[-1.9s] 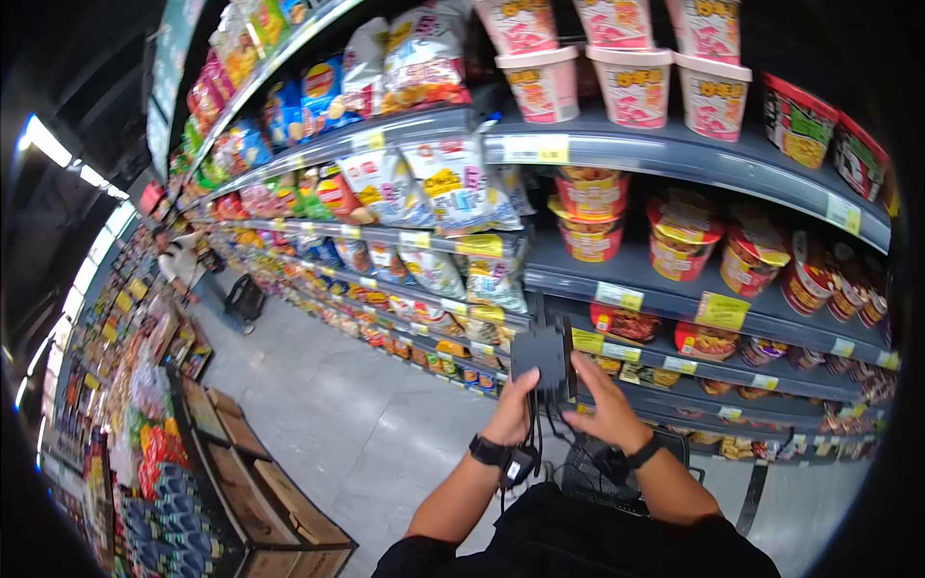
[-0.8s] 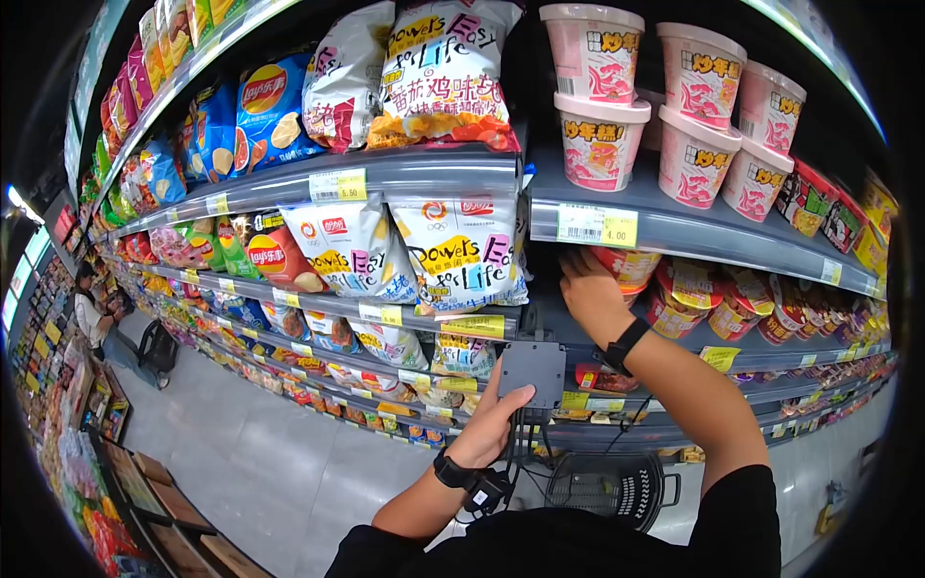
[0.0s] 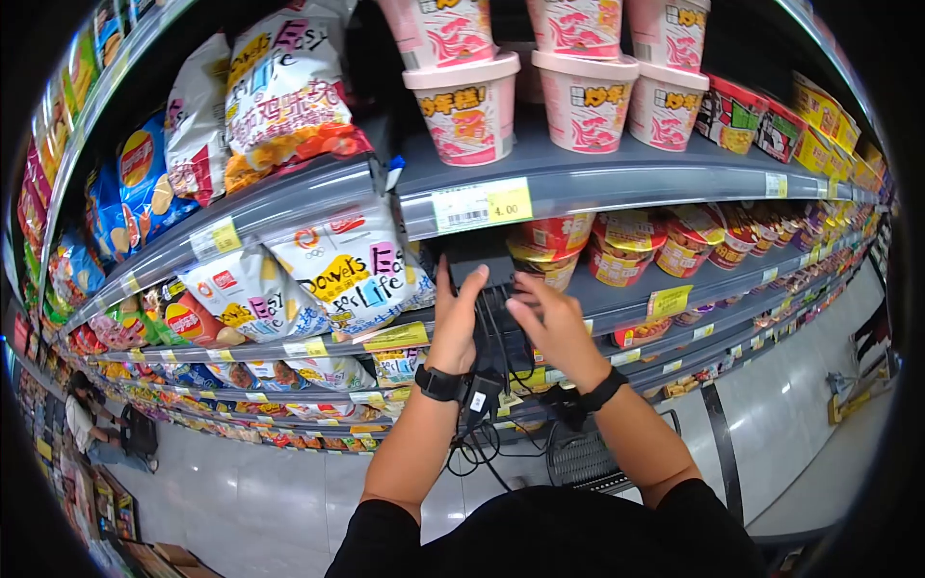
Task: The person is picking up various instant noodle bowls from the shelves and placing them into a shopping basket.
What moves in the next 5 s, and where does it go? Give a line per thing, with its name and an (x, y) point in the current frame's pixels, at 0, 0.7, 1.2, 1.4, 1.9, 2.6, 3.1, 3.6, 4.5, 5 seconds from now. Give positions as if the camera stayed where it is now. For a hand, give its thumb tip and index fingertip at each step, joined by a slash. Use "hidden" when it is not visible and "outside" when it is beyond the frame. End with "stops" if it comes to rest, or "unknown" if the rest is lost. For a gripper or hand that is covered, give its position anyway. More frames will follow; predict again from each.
black electronics box with cables: (480, 282) (489, 270) (486, 277) (481, 288) (464, 292) (471, 306) (471, 306) (471, 306) hidden hidden
left hand: (473, 271)/(455, 255) (467, 265)/(454, 256) (466, 273)/(447, 271) (464, 280)/(446, 278) (472, 305)/(449, 286) (422, 373)/(423, 363) (428, 458)/(419, 415) outside/(594, 563) (630, 321)/(634, 319) (679, 303)/(684, 307)
right hand: (493, 299)/(500, 274) (472, 299)/(489, 272) (474, 306)/(491, 281) (470, 311)/(486, 283) (470, 307)/(486, 277) (514, 352)/(515, 331) (570, 442)/(567, 435) (624, 494)/(620, 495) (605, 512)/(603, 512) (585, 500)/(582, 499)

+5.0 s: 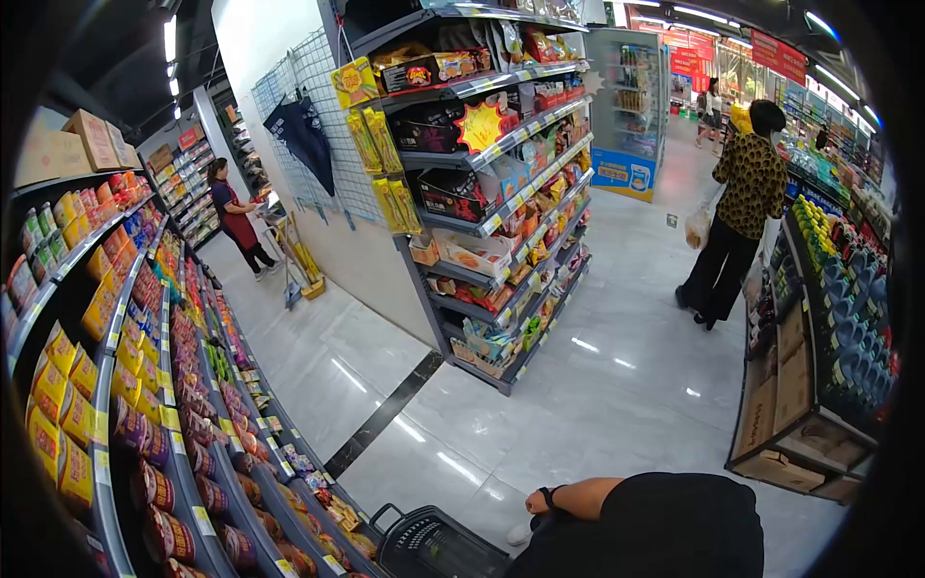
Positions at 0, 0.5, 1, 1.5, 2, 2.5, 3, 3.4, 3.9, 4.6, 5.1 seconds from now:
right hand: (516, 472)/(517, 472) (496, 495)/(500, 495) (391, 540)/(396, 542) (392, 576)/outside (388, 560)/(392, 562) (400, 547)/(402, 551) (336, 545)/(340, 546) (278, 572)/(280, 576) outside unknown

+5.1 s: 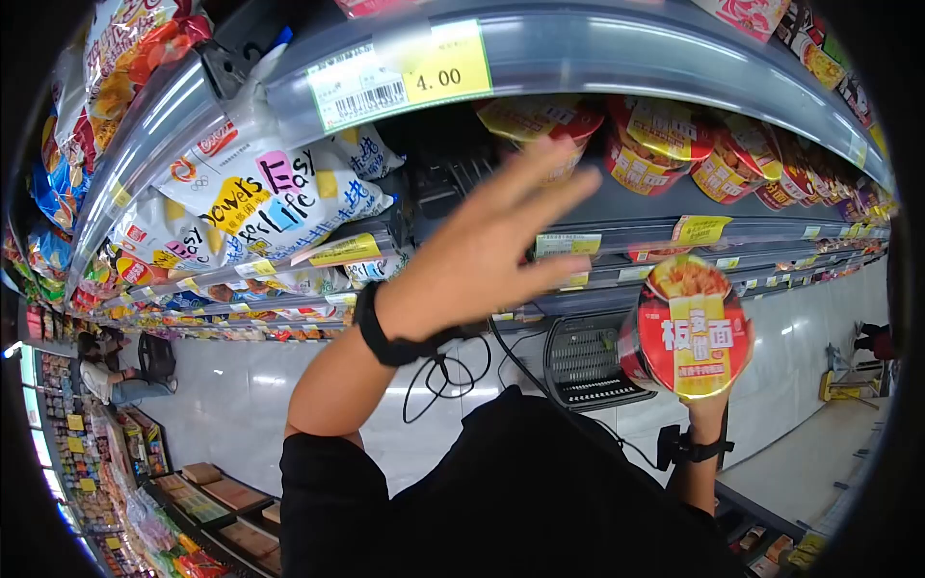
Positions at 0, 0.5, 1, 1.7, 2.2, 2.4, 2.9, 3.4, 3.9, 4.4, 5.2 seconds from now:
red and yellow noodle bowl: (689, 329) (633, 355) (628, 400) (637, 392) (653, 378) (666, 366) stops
red and yellow noodle bowl: (546, 127) (568, 138) (605, 162) (717, 338) (629, 378) (649, 360) stops
red and yellow noodle bowl: (653, 146) (653, 146) (653, 146) (653, 146) (653, 146) (653, 146) (664, 152) (699, 335) (636, 346) (618, 382) (618, 382)
left hand: (532, 275)/(543, 215) (522, 185)/(524, 151) (515, 186)/(515, 155) (583, 354)/(612, 338) (595, 336)/(625, 307) (553, 193)/(556, 158) (576, 148)/(564, 136) (594, 366)/(588, 331) (569, 352)/(578, 309) (492, 328)/(495, 299) (640, 156)/(609, 129)
right hand: (615, 352)/(676, 309) (589, 355)/(618, 329) (599, 364)/(611, 349) (665, 330)/(643, 305) (623, 353)/(614, 346) (635, 332)/(628, 325) (627, 187)/(648, 159) (645, 347)/(659, 322) (604, 345)/(611, 334) (597, 351)/(603, 354) (710, 208)/(712, 194)

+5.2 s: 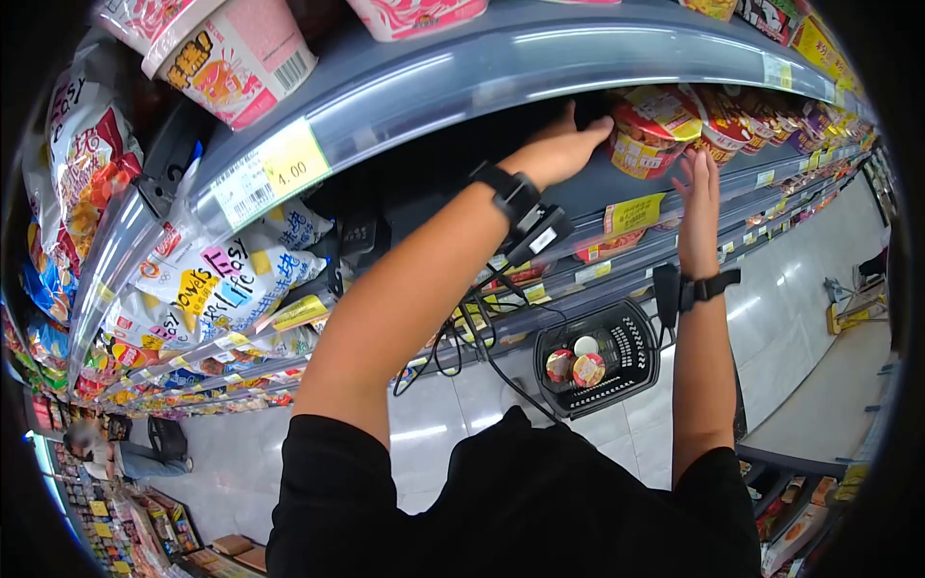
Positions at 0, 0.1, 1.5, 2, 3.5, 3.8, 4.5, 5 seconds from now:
black electronics box with cables: (435, 203) (435, 203) (435, 203) (435, 203) (484, 171) (493, 172) (501, 195) (479, 208)
red and yellow noodle bowl: (650, 133) (648, 131) (636, 361) (621, 355) hidden hidden hidden hidden
left hand: (562, 155)/(533, 136) (574, 134)/(542, 120) (569, 362)/(579, 331) (516, 352)/(520, 340) (421, 230)/(394, 211) (426, 217)/(398, 204) (480, 202)/(456, 178) (473, 205)/(459, 187)
right hand: (644, 186)/(647, 170) (649, 165)/(639, 152) (596, 358)/(607, 354) (590, 344)/(600, 341) (454, 221)/(441, 192) (466, 216)/(457, 186) (487, 200)/(488, 180) (490, 195)/(498, 180)

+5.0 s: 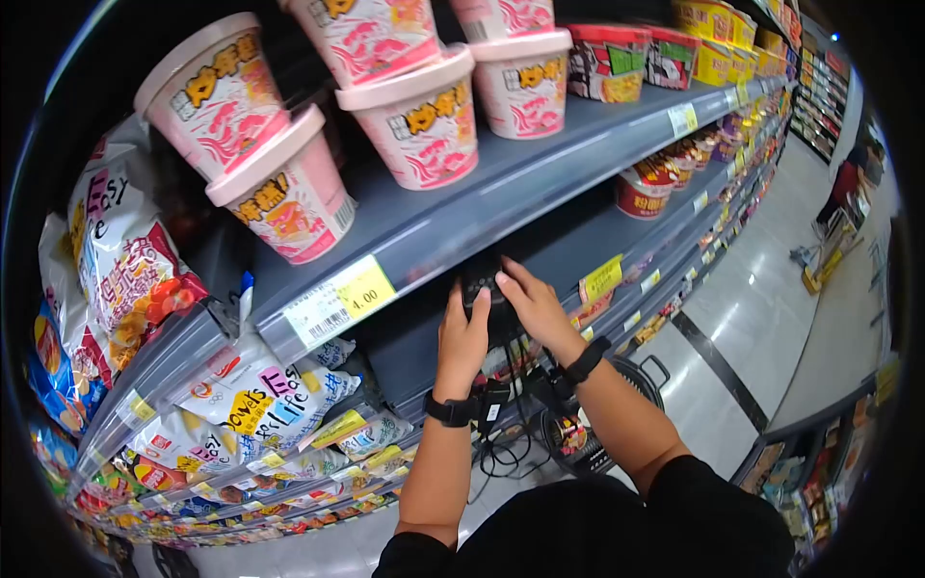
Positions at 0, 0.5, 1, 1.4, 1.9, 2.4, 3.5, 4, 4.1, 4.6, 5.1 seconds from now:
black electronics box with cables: (483, 286) (604, 220) (717, 173) (674, 202) (668, 180) (656, 117) stops
dark red noodle bowl: (646, 188) (646, 188) (646, 188) (646, 188) (646, 188) (646, 188) (686, 138) (724, 213) (705, 253) (761, 203) (761, 203)
left hand: (473, 287)/(457, 274) (555, 249)/(530, 233) (645, 229)/(614, 218) (612, 212)/(585, 210) (599, 197)/(569, 205) (663, 196)/(642, 186) (669, 221)/(640, 220) (634, 382)/(608, 369) (613, 403)/(593, 402) (572, 411)/(569, 420) (691, 181)/(684, 177)
right hand: (487, 276)/(491, 262) (563, 245)/(564, 221) (655, 222)/(637, 202) (618, 209)/(599, 197) (630, 218)/(612, 198) (682, 213)/(669, 202) (682, 194)/(663, 181) (659, 232)/(650, 237) (658, 239)/(650, 246) (660, 236)/(654, 242) (684, 147)/(674, 138)

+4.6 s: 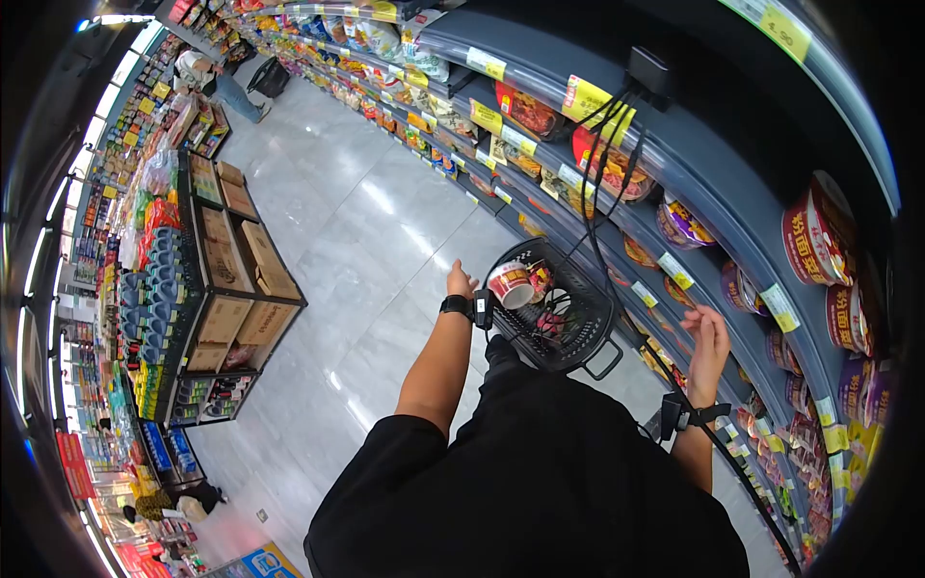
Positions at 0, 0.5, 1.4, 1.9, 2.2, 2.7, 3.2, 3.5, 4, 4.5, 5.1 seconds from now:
dark red noodle bowl: (819, 231) (819, 231) (849, 264) (748, 371) (684, 369) (595, 312) (564, 348) (564, 348) hidden hidden hidden
dark red noodle bowl: (850, 318) (850, 318) (850, 318) (850, 318) (850, 318) (850, 318) (850, 318) (850, 318) (840, 319) (831, 329) (840, 319)
left hand: (453, 254)/(456, 264) (654, 244)/(660, 233) (736, 282)/(734, 198) (616, 363)/(643, 319) (554, 303)/(563, 303) (501, 290)/(507, 295) (462, 313)/(467, 318) (402, 356)/(417, 350) (595, 441)/(673, 384) (574, 439)/(634, 391) (442, 263)/(440, 226)
right hand: (651, 305)/(643, 298) (777, 307)/(790, 290) (774, 289)/(791, 273) (706, 388)/(719, 355) (649, 360)/(658, 346) (564, 301)/(567, 293) (645, 346)/(641, 342) (764, 402)/(763, 393) (822, 346)/(820, 332) (811, 341)/(821, 321) (815, 361)/(817, 331)

